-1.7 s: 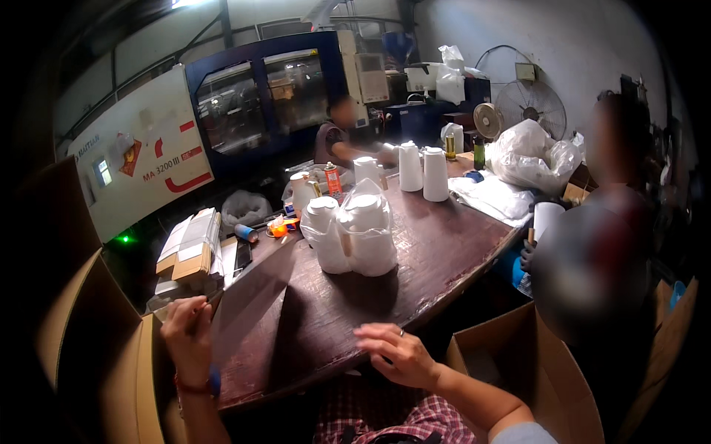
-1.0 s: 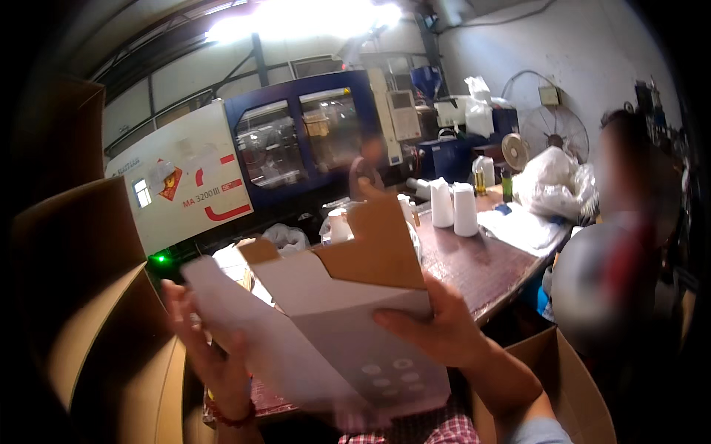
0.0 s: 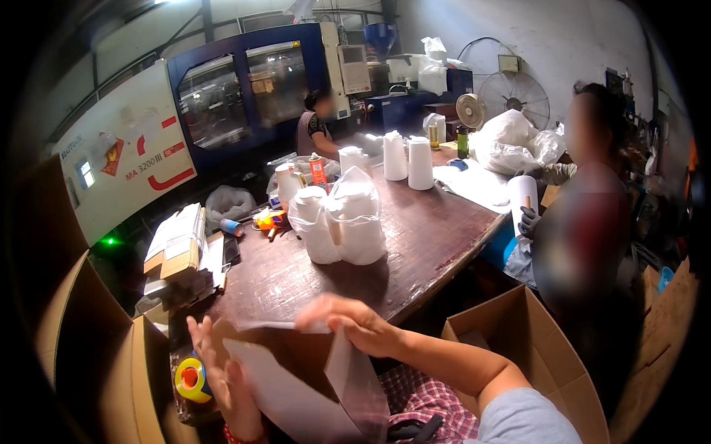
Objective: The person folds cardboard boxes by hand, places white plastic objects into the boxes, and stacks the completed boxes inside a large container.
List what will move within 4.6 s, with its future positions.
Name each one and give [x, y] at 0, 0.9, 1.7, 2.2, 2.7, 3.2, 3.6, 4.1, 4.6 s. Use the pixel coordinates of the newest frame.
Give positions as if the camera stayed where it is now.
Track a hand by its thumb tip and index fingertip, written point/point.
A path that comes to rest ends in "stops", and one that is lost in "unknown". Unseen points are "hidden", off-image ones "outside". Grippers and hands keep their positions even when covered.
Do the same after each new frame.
white cardboard product box: [311, 383] [332, 401] [330, 359] [291, 361] [290, 354] [317, 363] [331, 390] [321, 368] [326, 367]
white jug in plastic bag: [358, 225] [358, 225] [358, 225] [347, 223] [362, 227] [398, 229] [372, 315] [306, 373] hidden
left hand: [238, 358]/[208, 320] [333, 424]/[325, 394] [251, 354]/[259, 339] [242, 343]/[232, 346] [247, 352]/[249, 325] [272, 339]/[278, 308] [305, 328]/[312, 300] [268, 333]/[269, 312] [312, 372]/[276, 329]
right hand: [329, 321]/[308, 317] [325, 336]/[313, 331] [377, 346]/[368, 320] [344, 256]/[329, 238] [357, 222]/[353, 219] [434, 171]/[416, 150] [378, 247]/[349, 241] [356, 289]/[337, 276] [354, 395]/[347, 371]

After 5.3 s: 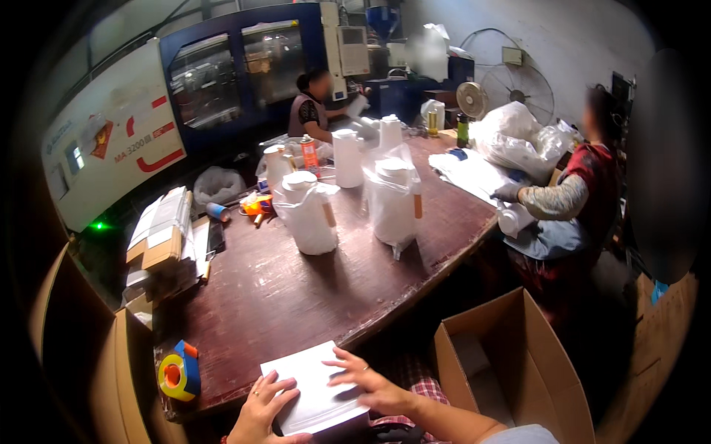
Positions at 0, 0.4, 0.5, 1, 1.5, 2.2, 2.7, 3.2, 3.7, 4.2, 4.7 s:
left hand: [304, 430]/[299, 392] [309, 433]/[299, 391] [310, 433]/[300, 391] [305, 419]/[295, 392] [299, 419]/[295, 394] [285, 419]/[295, 405] [290, 423]/[294, 407] [298, 432]/[289, 406] [274, 389]/[274, 369] [265, 387]/[266, 372] [252, 371]/[254, 359]
right hand: [351, 402]/[333, 383] [346, 424]/[325, 387] [346, 422]/[326, 385] [339, 410]/[324, 378] [339, 412]/[322, 382] [341, 415]/[315, 389] [341, 418]/[316, 400] [345, 422]/[322, 416] [348, 423]/[327, 422] [345, 416]/[337, 373] [351, 421]/[349, 392]

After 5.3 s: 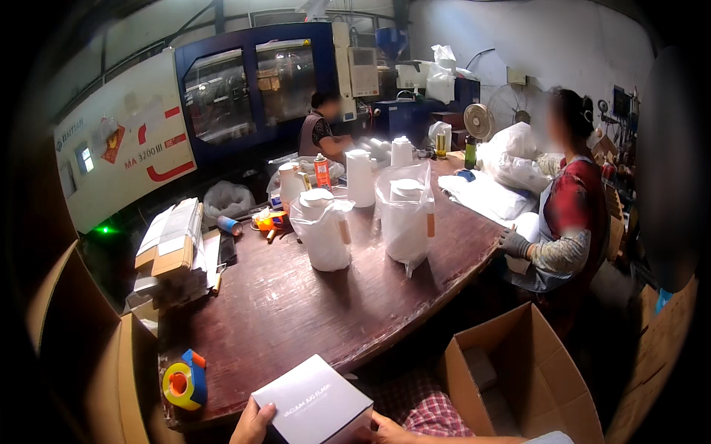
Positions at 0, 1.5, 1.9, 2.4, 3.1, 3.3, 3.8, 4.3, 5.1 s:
white cardboard product box: [312, 405] [509, 348] [509, 346] [518, 340] [504, 355] [500, 349] [500, 349] hidden hidden
bundle of flat box blanks: [169, 236] [169, 236] [169, 236] [169, 236] [169, 236] [169, 236] [169, 236] [167, 241] [206, 295]
left hand: [270, 407]/[275, 394] [477, 347]/[486, 340] [502, 329]/[488, 338] [504, 341]/[493, 325] [459, 355]/[468, 338] [387, 373]/[392, 362] [236, 313]/[216, 287] [173, 275]/[172, 264] [264, 328]/[262, 315]
right hand: [353, 430]/[352, 409] [517, 374]/[535, 361] [523, 372]/[535, 361] [528, 361]/[524, 361] [506, 362]/[500, 375] [499, 364]/[493, 375] [513, 376]/[508, 380] [531, 349]/[533, 345] [317, 340]/[314, 317]

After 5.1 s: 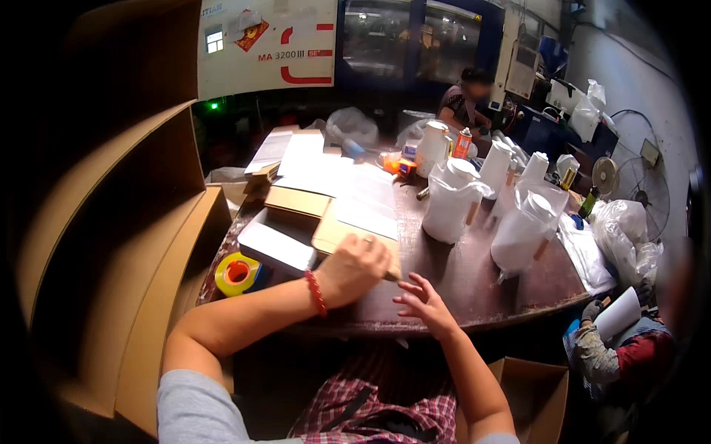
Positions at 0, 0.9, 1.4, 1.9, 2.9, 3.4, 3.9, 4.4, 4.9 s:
bundle of flat box blanks: [328, 205] [387, 230] [376, 281] [379, 286] [374, 332] [362, 323] [365, 327] [363, 333] [370, 339]
white plastic strap: hidden [403, 323] [403, 323] [379, 301] [281, 312] [229, 313] [260, 292] [260, 289] [263, 287]
white knotted plastic strap: hidden [379, 228] [379, 228] [379, 228] [379, 228] [391, 290] [383, 296] [378, 308] [371, 307]
left hand: [375, 264]/[380, 251] [457, 50]/[453, 12] [305, 301]/[308, 291] [307, 297]/[312, 300] [243, 391]/[244, 401] [291, 259]/[295, 263] [305, 274]/[316, 285] [294, 287]/[307, 300] [308, 294]/[317, 307]
right hand: [407, 297]/[411, 275] [454, 239]/[467, 211] [437, 271]/[429, 275] [440, 310]/[437, 323] [435, 429]/[436, 439] [442, 299]/[437, 300] [437, 301]/[434, 315] [434, 310]/[434, 327] [444, 324]/[445, 339]

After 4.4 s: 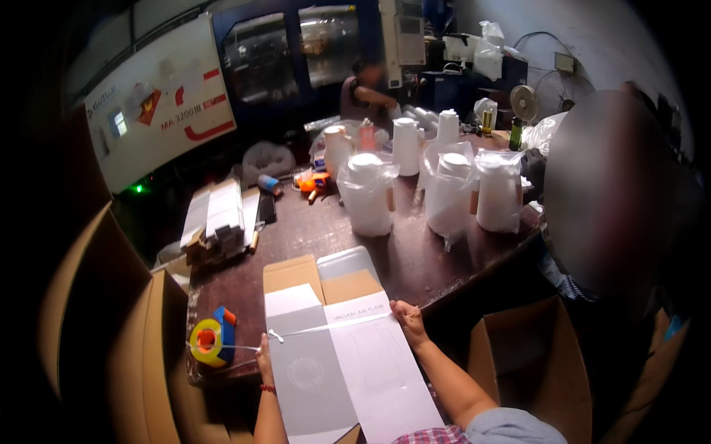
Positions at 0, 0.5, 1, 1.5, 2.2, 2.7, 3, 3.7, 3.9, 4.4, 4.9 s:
bundle of flat box blanks: [339, 350] [345, 353] [349, 346] [343, 348] [336, 342] [296, 293] [298, 287] stops
white plastic strap: [228, 347] [224, 345] [240, 355] [239, 394] [285, 408] [319, 414] [356, 429] [537, 409] [518, 384] hidden hidden
white knotted plastic strap: [330, 325] [311, 330] [324, 338] [358, 408] [350, 400] [345, 395] [360, 425] [500, 416] [585, 370] hidden hidden
left hand: [261, 333]/[278, 339] [271, 336]/[285, 343] [277, 345]/[285, 358] [282, 410]/[290, 420] [301, 438]/outside [254, 369]/[281, 374] [345, 420]/[343, 415] [478, 425]/[489, 407] [496, 408]/[519, 359] [379, 374]/[387, 352] [258, 348]/[244, 340]
right hand: [391, 304]/[401, 319] [406, 313]/[415, 326] [411, 318]/[415, 329] [427, 389]/[427, 389] [417, 411]/[426, 380] [358, 325]/[362, 313] [341, 402]/[327, 347] [515, 417]/[508, 400] [555, 380]/[553, 371] [531, 382]/[531, 377] [362, 340]/[368, 293]

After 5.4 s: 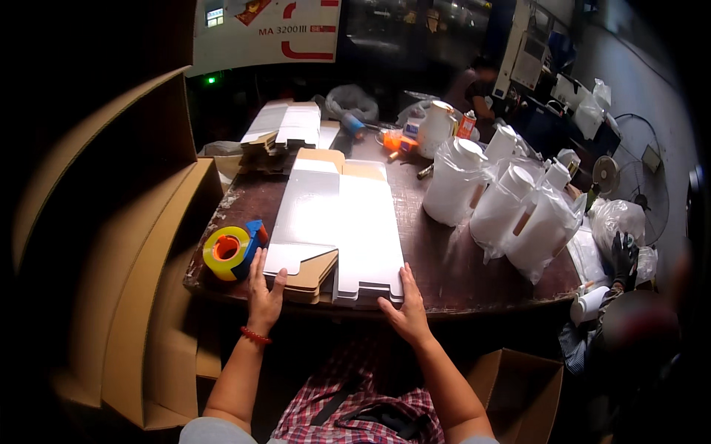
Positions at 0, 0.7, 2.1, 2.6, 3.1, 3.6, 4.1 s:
bundle of flat box blanks: [337, 228] [365, 247] stops
white cardboard product box: hidden [402, 174] [479, 391] [467, 387] [524, 335] [476, 368] [476, 371]
left hand: [282, 271]/[264, 249] [335, 194]/[305, 115] [450, 413]/[498, 389] [428, 428]/[470, 390] [528, 252]/[511, 249] [456, 283]/[474, 287] [457, 322]/[462, 320]
right hand: [381, 300]/[404, 267] [504, 240]/[513, 226] [492, 372]/[491, 329] [503, 358]/[496, 329] [546, 366]/[572, 340] [493, 414]/[492, 380] [545, 137]/[547, 69]

